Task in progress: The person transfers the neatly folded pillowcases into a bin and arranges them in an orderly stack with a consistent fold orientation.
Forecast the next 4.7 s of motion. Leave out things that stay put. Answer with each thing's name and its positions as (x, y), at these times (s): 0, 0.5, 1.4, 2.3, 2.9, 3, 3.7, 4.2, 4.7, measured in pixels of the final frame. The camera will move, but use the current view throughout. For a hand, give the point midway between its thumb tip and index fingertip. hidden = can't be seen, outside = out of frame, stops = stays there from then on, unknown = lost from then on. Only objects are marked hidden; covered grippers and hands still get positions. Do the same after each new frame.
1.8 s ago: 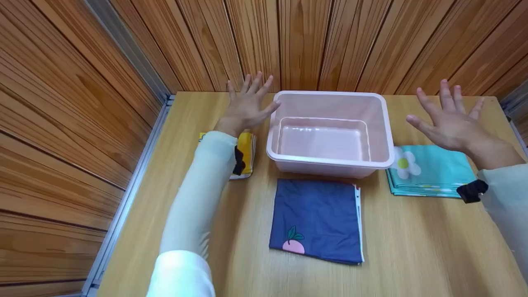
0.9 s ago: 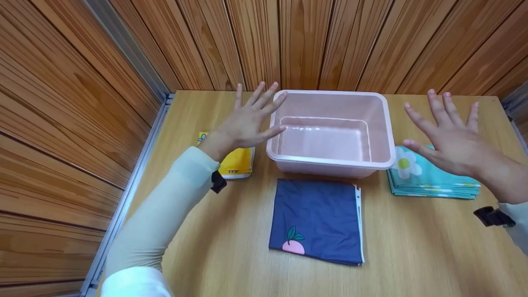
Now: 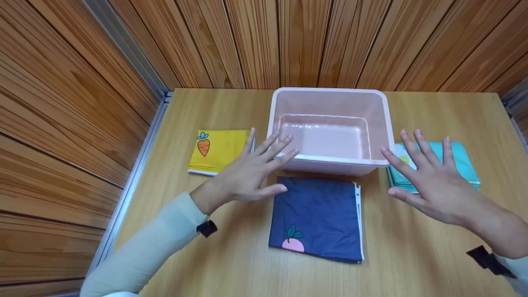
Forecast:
left hand: (297, 168) (301, 189) (303, 207) (292, 197) (293, 194) (292, 192) (290, 194) (296, 195) (294, 197)

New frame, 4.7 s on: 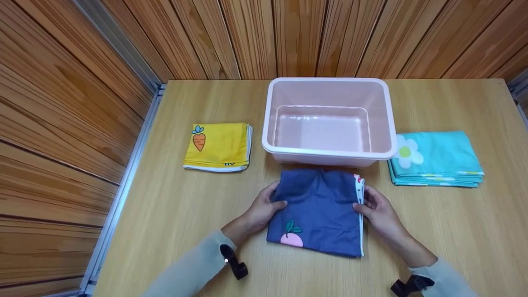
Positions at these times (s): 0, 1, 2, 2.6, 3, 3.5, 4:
right hand: (359, 194) (358, 189) (346, 201) (348, 201) (349, 201) (350, 201) (354, 201)

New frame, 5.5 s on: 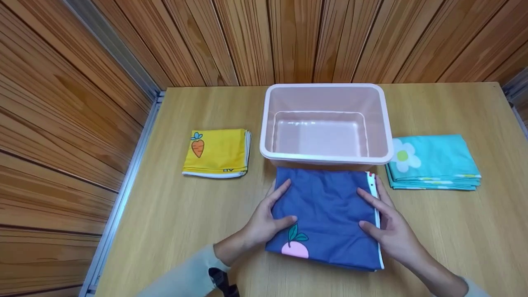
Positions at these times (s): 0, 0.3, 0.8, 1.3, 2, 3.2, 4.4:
navy folded pillowcase with peach print: (324, 216) (325, 215) (326, 217) (328, 215) (329, 207) (334, 185) (337, 160)
right hand: (362, 207) (363, 206) (365, 206) (368, 203) (371, 196) (376, 174) (379, 145)

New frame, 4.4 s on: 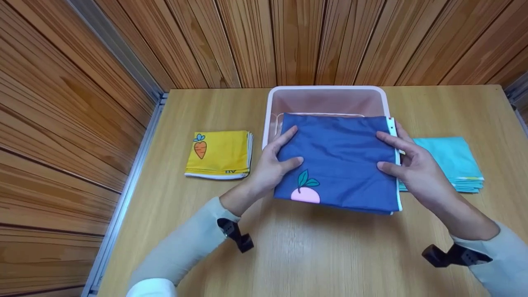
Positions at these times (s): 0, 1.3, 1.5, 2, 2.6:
navy folded pillowcase with peach print: (339, 162) (340, 140) (341, 136) (340, 127) (339, 117)
left hand: (303, 141) (304, 120) (305, 116) (304, 108) (305, 99)
right hand: (381, 147) (382, 123) (383, 119) (381, 110) (380, 100)

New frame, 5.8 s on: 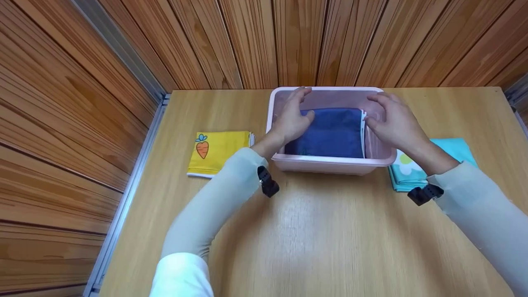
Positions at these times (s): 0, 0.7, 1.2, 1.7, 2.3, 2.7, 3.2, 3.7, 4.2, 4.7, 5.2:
left hand: (317, 101) (336, 109) (347, 120) (352, 123) (373, 123) (390, 127) (412, 132) (438, 140) (465, 158) (469, 175) (446, 167)
right hand: (371, 108) (376, 110) (374, 121) (381, 121) (400, 119) (418, 119) (433, 120) (456, 120) (477, 127) (480, 137) (479, 146)

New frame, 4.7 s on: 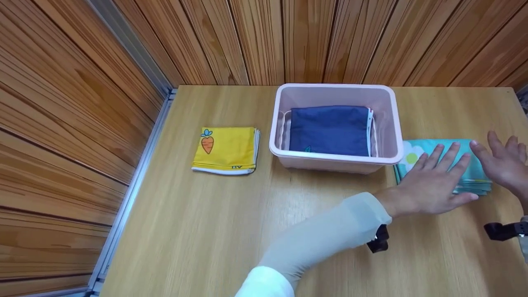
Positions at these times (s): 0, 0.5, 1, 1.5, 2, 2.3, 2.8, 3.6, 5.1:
turquoise folded pillowcase with flower print: (442, 166) (442, 166) (442, 166) (441, 167) (444, 173) (446, 181) stops
left hand: (477, 176) (453, 168) (433, 167) (419, 169) (414, 163) (411, 165) (412, 164) (423, 171) (414, 172)
right hand: (490, 138) (488, 147) (483, 152) unknown

